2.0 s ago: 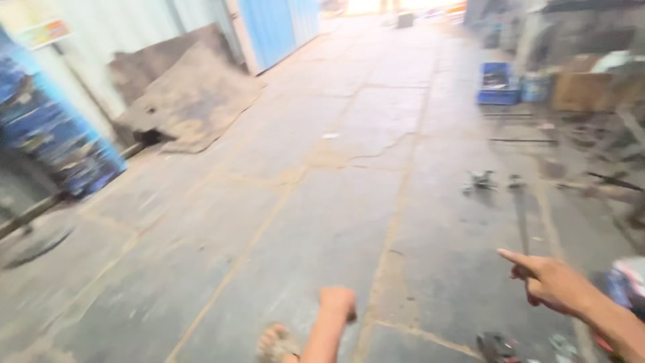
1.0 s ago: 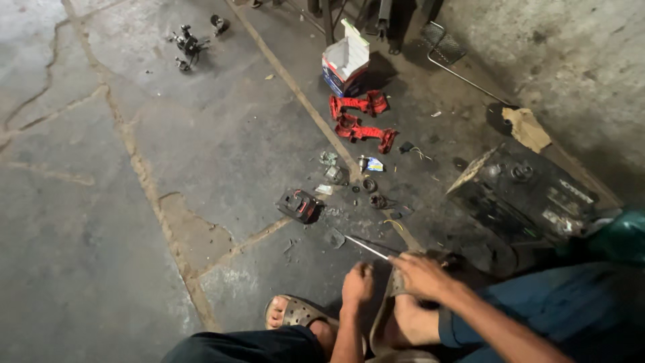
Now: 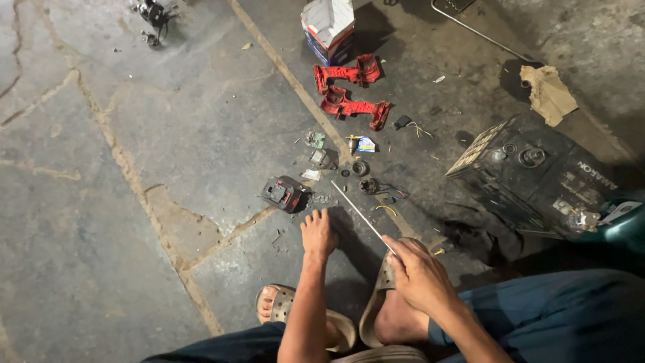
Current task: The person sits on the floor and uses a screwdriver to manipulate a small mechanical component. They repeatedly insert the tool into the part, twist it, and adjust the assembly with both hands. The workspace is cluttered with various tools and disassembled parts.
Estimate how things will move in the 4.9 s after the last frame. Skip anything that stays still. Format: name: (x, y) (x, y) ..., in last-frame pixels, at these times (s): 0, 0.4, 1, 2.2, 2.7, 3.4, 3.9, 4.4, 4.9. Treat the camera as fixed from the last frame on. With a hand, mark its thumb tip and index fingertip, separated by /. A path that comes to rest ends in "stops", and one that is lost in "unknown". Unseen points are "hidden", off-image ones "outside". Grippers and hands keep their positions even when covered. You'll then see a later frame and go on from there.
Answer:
long screwdriver with red handle: (375, 232) (374, 216) (354, 209) (358, 213) (356, 211) (359, 203) stops
flat dark gray plastic cover: (308, 206) (293, 199) (335, 250) hidden (309, 219) (257, 288) (257, 288) (284, 276) (289, 262)
left hand: (331, 234)/(324, 212) (313, 194)/(297, 184) (308, 265)/(287, 250) (355, 263)/(355, 245) (328, 220)/(308, 206) (339, 251)/(309, 236) (297, 276)/(274, 266) (313, 275)/(295, 260) (285, 242)/(293, 237)
right hand: (390, 256)/(386, 237) (387, 240)/(383, 219) (369, 235)/(367, 214) (372, 240)/(368, 219) (369, 237)/(364, 217) (368, 225)/(366, 206) (370, 233)/(368, 214) (369, 238)/(365, 219) (371, 233)/(370, 215)

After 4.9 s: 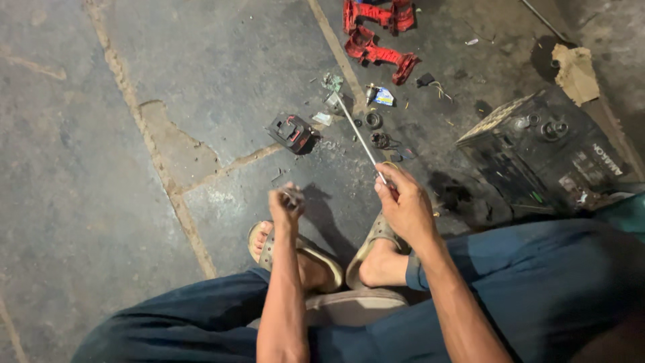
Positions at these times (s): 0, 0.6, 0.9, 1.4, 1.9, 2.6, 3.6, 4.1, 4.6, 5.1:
long screwdriver with red handle: (370, 154) (372, 150) (373, 156) (374, 159) (387, 155) (386, 151) (377, 166) (372, 167) (352, 219) (359, 229)
flat dark gray plastic cover: (291, 199) (294, 120) (291, 130) (286, 137) (288, 169) (292, 214) (300, 206) (321, 190) stops
small black mechanical component: hidden hidden hidden hidden hidden hidden hidden (279, 205) (318, 198) (323, 197)
left hand: (281, 186)/(289, 183) (289, 181)/(293, 189) (295, 179)/(286, 178) (298, 144)/(283, 129) (266, 50)/(232, 4) (227, 218)/(217, 217) (312, 211)/(290, 199) (288, 199)/(281, 199) (319, 207)/(312, 192) (331, 204)/(318, 190)
right hand: (378, 183)/(379, 166) (382, 181)/(384, 162) (381, 188)/(382, 168) (383, 190)/(384, 172) (392, 182)/(394, 164) (392, 180)/(394, 161) (386, 192)/(395, 161) (385, 194)/(390, 167) (367, 241)/(363, 224) (375, 254)/(369, 233)

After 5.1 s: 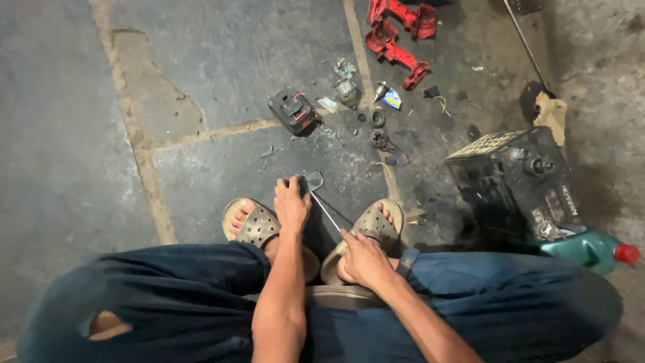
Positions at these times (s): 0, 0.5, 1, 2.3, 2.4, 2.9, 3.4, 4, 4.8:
long screwdriver with red handle: (335, 224) (341, 225) (335, 223) (326, 222) (326, 214) (331, 215) (332, 213) stops
left hand: (307, 194)/(298, 177) (312, 198)/(298, 181) (310, 198)/(298, 180) (306, 191)/(293, 179) (305, 188)/(294, 181) (310, 189)/(300, 166) stops
right hand: (347, 251)/(343, 230) (354, 262)/(347, 236) (353, 262)/(345, 236) (335, 263)/(334, 233) (332, 257)/(332, 226) (341, 257)/(338, 225) (342, 250)/(338, 223) (346, 243)/(342, 218) (347, 247)/(343, 224)

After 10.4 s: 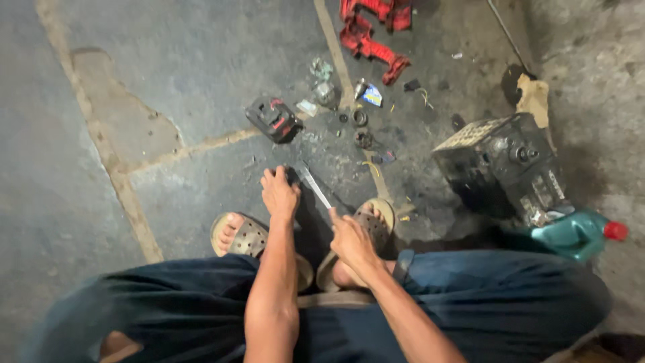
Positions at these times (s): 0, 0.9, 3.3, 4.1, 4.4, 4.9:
long screwdriver with red handle: (326, 202) (350, 204) hidden hidden (331, 183) (317, 187)
flat dark gray plastic cover: (300, 170) (300, 170) hidden (299, 129) (306, 135) (307, 153)
small black mechanical component: (291, 176) (273, 187) hidden hidden hidden hidden
left hand: (295, 184)/(286, 170) (281, 185)/(275, 180) (298, 136)/(299, 141) (274, 127)/(301, 119) (280, 129)/(310, 121) (287, 140)/(319, 137)
right hand: (338, 234)/(329, 212) (363, 244)/(360, 222) unknown

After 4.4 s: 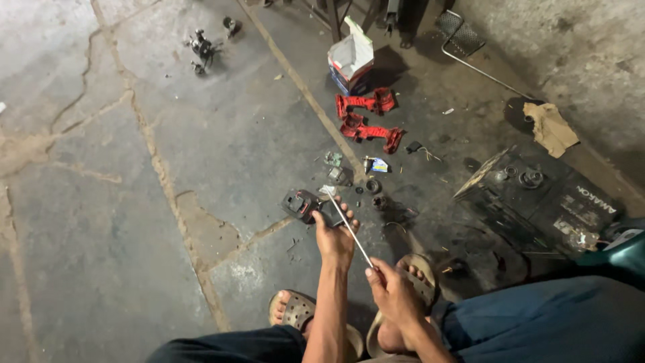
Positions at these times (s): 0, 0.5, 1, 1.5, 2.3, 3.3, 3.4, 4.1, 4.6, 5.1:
long screwdriver with red handle: (362, 249) (356, 255) (356, 242) (362, 245) (372, 250) (348, 266) (346, 264) (351, 241) (343, 250) (344, 246)
flat dark gray plastic cover: (333, 213) (339, 227) (346, 228) (338, 219) (338, 252) (338, 252) (338, 252) hidden hidden hidden
left hand: (313, 213)/(337, 200) (322, 220)/(349, 211) (327, 220)/(349, 208) (321, 219)/(343, 205) (303, 264)/(311, 259) (334, 261)/(333, 258) (333, 260)/(329, 255) (374, 228)/(367, 217) (381, 230)/(371, 224) (389, 231)/(380, 224)
right hand: (371, 270)/(373, 256) (364, 284)/(368, 271) (370, 284)/(372, 274) (387, 285)/(385, 267) (380, 277)/(385, 261) (356, 276)/(359, 267) (351, 272)/(356, 264) (333, 213)/(332, 182) (326, 213)/(334, 206) (346, 219)/(348, 214)

